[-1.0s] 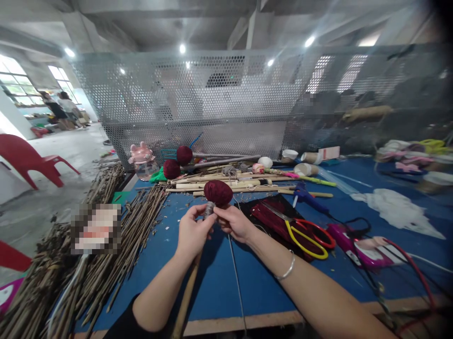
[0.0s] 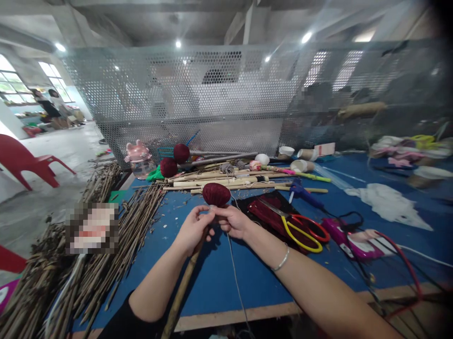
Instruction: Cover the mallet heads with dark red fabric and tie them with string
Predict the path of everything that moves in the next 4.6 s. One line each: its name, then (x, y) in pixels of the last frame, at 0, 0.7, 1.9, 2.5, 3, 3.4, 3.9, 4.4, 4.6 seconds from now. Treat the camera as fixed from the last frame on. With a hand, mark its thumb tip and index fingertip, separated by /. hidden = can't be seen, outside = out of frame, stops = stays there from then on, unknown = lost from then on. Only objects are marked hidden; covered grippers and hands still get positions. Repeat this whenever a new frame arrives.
bamboo mallet with dark red fabric head: (202, 236) (186, 234) (192, 225) (183, 238) (177, 249) (181, 269) (204, 245) (189, 229) (190, 234)
length of grey string: (234, 264) (229, 265) (215, 265) (203, 264) (195, 263) (219, 257) (261, 259) (244, 259) (241, 268)
small ball of grey string: (226, 168) (226, 168) (226, 168) (231, 167) (234, 166) stops
left hand: (215, 211)/(213, 210) (200, 200)/(199, 205) (196, 199)/(203, 197) unknown
right hand: (211, 208)/(215, 213) (260, 216)/(267, 219) (224, 209)/(224, 215) unknown

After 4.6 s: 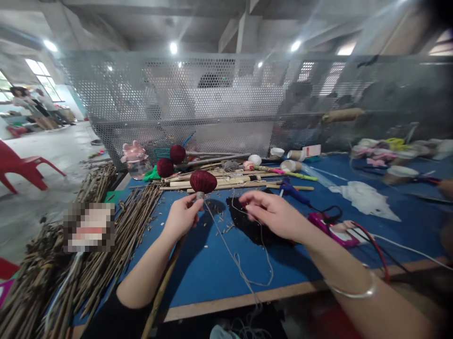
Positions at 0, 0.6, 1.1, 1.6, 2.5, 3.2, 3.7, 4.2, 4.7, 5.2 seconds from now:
bamboo mallet with dark red fabric head: (187, 229) (194, 224) (202, 228) (200, 235) (179, 234) (163, 226) (183, 234) (183, 237) (194, 233) (196, 232)
length of grey string: (234, 257) (239, 253) (239, 255) (238, 257) (205, 221) (233, 265) (232, 263) (230, 267) (234, 260) (233, 258)
left hand: (205, 201)/(205, 199) (209, 198)/(205, 198) (208, 204)/(212, 211) (207, 205)/(210, 211) (190, 194)/(192, 199) (166, 189)/(170, 192) (199, 199)/(200, 206) (198, 199)/(199, 206) (212, 201)/(208, 208) (212, 205)/(202, 207)
right hand: (245, 207)/(238, 204) (210, 196)/(210, 201) (212, 202)/(210, 204) (210, 205)/(216, 210) (215, 248)/(215, 250) unknown

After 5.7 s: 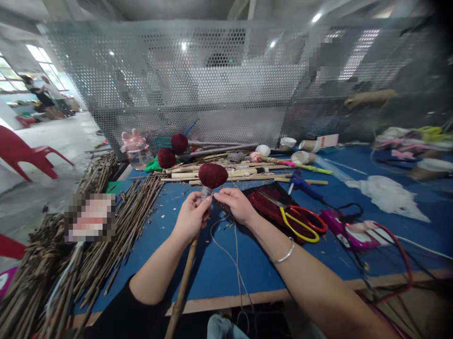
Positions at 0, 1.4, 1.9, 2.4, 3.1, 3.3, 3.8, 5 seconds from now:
left hand: (213, 196)/(206, 198) (219, 203)/(208, 198) (207, 193)/(210, 198) (203, 191)/(209, 196) (216, 202)/(208, 196) (212, 200)/(204, 194) (213, 197)/(214, 200) (205, 191)/(205, 197)
right hand: (214, 193)/(223, 203) (208, 193)/(212, 199) (215, 193)/(216, 196) (211, 191)/(212, 195) (211, 193)/(214, 197) (212, 194)/(216, 197) (215, 193)/(214, 198) (212, 190)/(221, 199)

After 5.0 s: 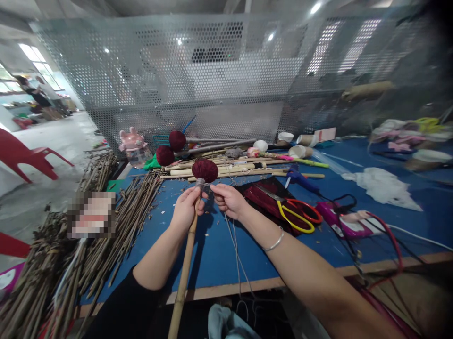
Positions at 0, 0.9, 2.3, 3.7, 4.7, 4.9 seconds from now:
bamboo mallet with dark red fabric head: (194, 220) (203, 219) (198, 221) (203, 223) (192, 224) (191, 224)
left hand: (203, 187)/(203, 193) (209, 192)/(206, 194) (208, 193)/(212, 199) (207, 195)/(214, 201) (207, 195)/(201, 189) (207, 195)/(201, 188)

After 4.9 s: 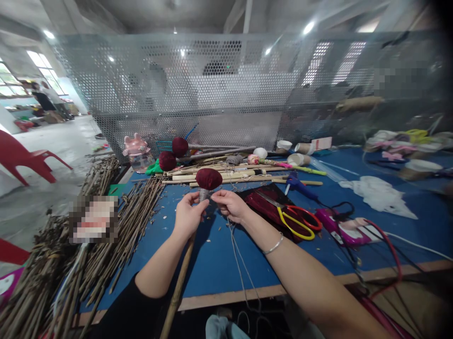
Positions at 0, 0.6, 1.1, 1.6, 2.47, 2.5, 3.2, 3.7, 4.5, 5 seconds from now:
bamboo mallet with dark red fabric head: (194, 229) (205, 231) (195, 225) (197, 224) (198, 226) (199, 226) (198, 224) (203, 225) (198, 225) (196, 226)
left hand: (210, 200)/(204, 194) (214, 201)/(217, 206) (209, 197)/(203, 196) (207, 196)/(206, 200) (204, 195)/(211, 202) (204, 195)/(212, 202) (210, 199)/(203, 195) (216, 201)/(216, 204) (210, 196)/(208, 199) (205, 194)/(206, 200)

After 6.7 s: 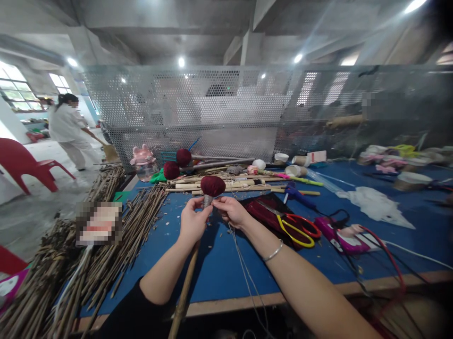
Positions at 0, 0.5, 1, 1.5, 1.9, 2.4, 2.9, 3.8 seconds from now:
left hand: (212, 206)/(206, 200) (214, 205)/(208, 201) (217, 211)/(208, 204) (214, 207)/(208, 203) (215, 202)/(208, 201) (217, 209)/(209, 204) (212, 204)/(206, 201) (218, 213)/(211, 206)

